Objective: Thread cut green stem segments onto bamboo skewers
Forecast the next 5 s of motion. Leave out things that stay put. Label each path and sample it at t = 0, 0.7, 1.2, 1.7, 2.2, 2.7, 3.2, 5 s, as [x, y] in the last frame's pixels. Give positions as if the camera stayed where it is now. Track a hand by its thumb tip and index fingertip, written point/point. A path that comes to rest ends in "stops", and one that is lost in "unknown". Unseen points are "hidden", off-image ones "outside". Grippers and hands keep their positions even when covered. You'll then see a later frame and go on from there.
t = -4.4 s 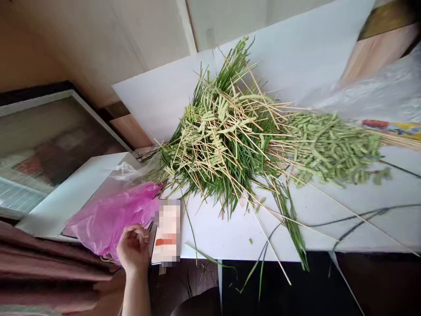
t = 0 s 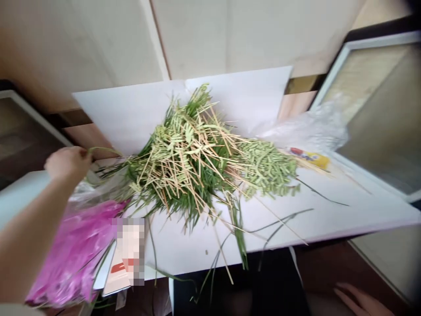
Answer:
long green bean: [109, 151] [101, 148] outside [168, 120] [247, 164] [226, 187] [221, 197] [229, 208]
left hand: [94, 159]/[92, 159] [107, 141]/[96, 142] outside unknown

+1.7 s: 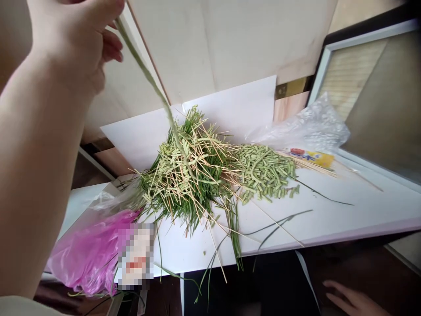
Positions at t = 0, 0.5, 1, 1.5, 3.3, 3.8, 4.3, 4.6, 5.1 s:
long green bean: [158, 144] [230, 171] [219, 193] [216, 203] [225, 213] stops
bamboo skewer: hidden hidden hidden hidden [341, 166] [345, 175] [288, 214] [265, 244] [250, 259]

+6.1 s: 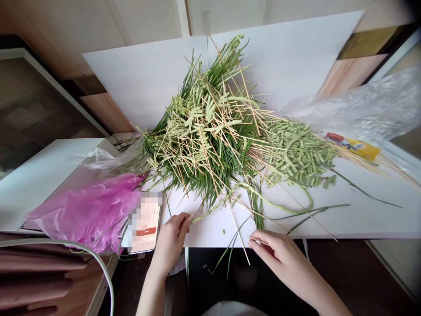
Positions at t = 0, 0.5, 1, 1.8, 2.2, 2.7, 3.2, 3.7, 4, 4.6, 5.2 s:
long green bean: [250, 189] [252, 189] [258, 195] [264, 196] [260, 189] [268, 197] [285, 195] [272, 198] [258, 191] [270, 197] [274, 201]
bamboo skewer: [261, 241] [266, 229] [235, 221] [252, 226] [261, 243] [274, 256] [304, 210] [268, 217] [270, 211] [246, 218] [245, 223]
left hand: [191, 216]/[190, 228] [207, 216]/[205, 224] [222, 225]/[223, 223] [247, 229]/[245, 231] [245, 227]/[242, 245] [248, 239]/[240, 265] [215, 231]/[215, 248] [208, 212]/[206, 206] [207, 214]/[208, 209] [217, 217]/[219, 215] [214, 218]/[214, 215]
right hand: [250, 240]/[256, 254] [246, 229]/[241, 225] [226, 224]/[234, 232] [250, 222]/[251, 235] [250, 227]/[250, 234] [252, 242]/[248, 240] [279, 203]/[269, 204] [246, 228]/[241, 205] [263, 211]/[253, 210] [237, 211]/[234, 210] [232, 214]/[230, 213]

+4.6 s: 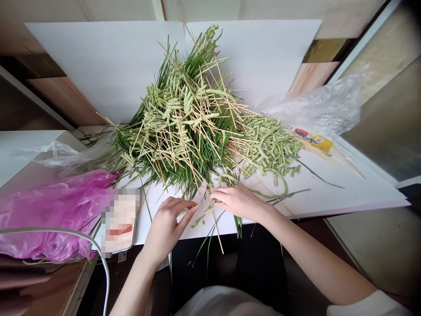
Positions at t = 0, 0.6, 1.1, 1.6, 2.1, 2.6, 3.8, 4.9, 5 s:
long green bean: [247, 189] [249, 192] [251, 191] [255, 183] [292, 190] [279, 192] [279, 196] [297, 205] [298, 206]
bamboo skewer: [224, 209] [222, 213] [223, 213] [228, 208] [242, 185] [220, 198] [227, 205] [229, 197] [227, 198]
left hand: [195, 210]/[197, 208] [192, 211]/[193, 209] [195, 210]/[197, 208] [203, 211]/[201, 224] [183, 207]/[180, 202] [202, 201]/[200, 195] [210, 205]/[209, 206] [198, 196]/[198, 191] [205, 198]/[204, 195]
right hand: [215, 203]/[213, 202] [210, 206]/[208, 205] [210, 206]/[213, 208] [215, 199]/[211, 204] [235, 177]/[229, 182] [210, 199]/[205, 194] [218, 200]/[219, 203] [220, 197]/[213, 192] [218, 199]/[210, 190]

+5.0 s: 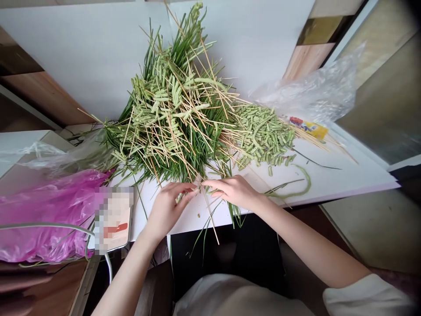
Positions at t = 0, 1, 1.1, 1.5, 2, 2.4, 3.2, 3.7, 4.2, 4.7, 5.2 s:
long green bean: [289, 195] [276, 195] [277, 195] [276, 200] [272, 193] [289, 155] [262, 186] [244, 187] [240, 193] [239, 199] [248, 171]
bamboo skewer: [220, 190] [214, 191] [212, 190] [211, 183] [223, 195] [268, 183] [213, 187] [216, 189] [227, 206] [237, 221] [255, 189]
left hand: [197, 193]/[197, 189] [205, 199]/[205, 194] [207, 200]/[206, 195] [208, 191]/[206, 189] [210, 196]/[209, 202] [199, 213]/[198, 229] [215, 190]/[214, 188] [210, 190]/[209, 188] [217, 197]/[214, 206] [220, 210]/[223, 223] [202, 215]/[204, 220]
right hand: [212, 192]/[203, 184] [215, 192]/[212, 192] [214, 191]/[212, 192] [213, 185]/[214, 193] [218, 192]/[225, 195] [247, 176]/[249, 177] [206, 202]/[199, 176] [217, 187]/[219, 189] [219, 192]/[218, 193] [224, 207]/[221, 206] [235, 173]/[230, 174]

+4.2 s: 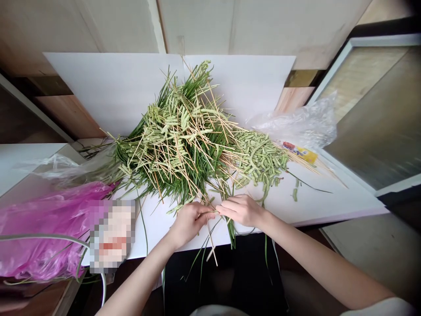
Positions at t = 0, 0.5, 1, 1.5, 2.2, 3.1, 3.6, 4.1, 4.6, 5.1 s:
long green bean: [240, 211] [239, 217] [247, 190] [227, 212] [226, 214] [233, 235] [228, 208] [231, 213] [232, 213] [229, 218]
bamboo skewer: [227, 224] [237, 239] [254, 207] [227, 210] [224, 213] [249, 246] [238, 212] [244, 209] [241, 211] [244, 218]
left hand: [218, 214]/[215, 223] [221, 227]/[224, 240] [204, 231]/[205, 237] [190, 208]/[191, 202] [219, 215]/[216, 214] [227, 243]/[224, 262] [191, 211]/[190, 202] [199, 209]/[200, 206] [231, 216]/[231, 211] [229, 220]/[227, 224]
right hand: [220, 209]/[219, 211] [225, 224]/[222, 223] [235, 192]/[231, 192] [221, 217]/[215, 207] [222, 215]/[221, 214] [239, 231]/[231, 227] [223, 208]/[213, 200] [239, 212]/[237, 211] [235, 213]/[232, 214] [232, 215]/[233, 221]

